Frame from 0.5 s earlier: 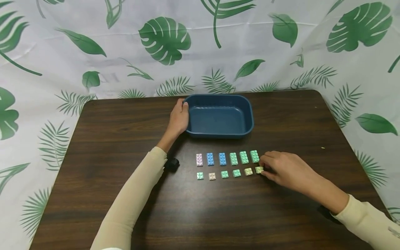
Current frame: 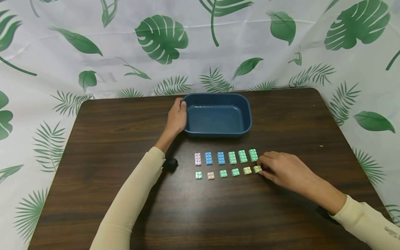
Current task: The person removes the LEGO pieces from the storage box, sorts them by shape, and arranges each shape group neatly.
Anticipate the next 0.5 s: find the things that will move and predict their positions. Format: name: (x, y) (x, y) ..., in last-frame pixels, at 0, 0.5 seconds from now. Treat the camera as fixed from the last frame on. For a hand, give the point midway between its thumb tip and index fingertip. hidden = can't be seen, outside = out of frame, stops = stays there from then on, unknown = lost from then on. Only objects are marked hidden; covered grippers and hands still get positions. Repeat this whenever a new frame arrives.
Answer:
right hand: (261, 170) (268, 163)

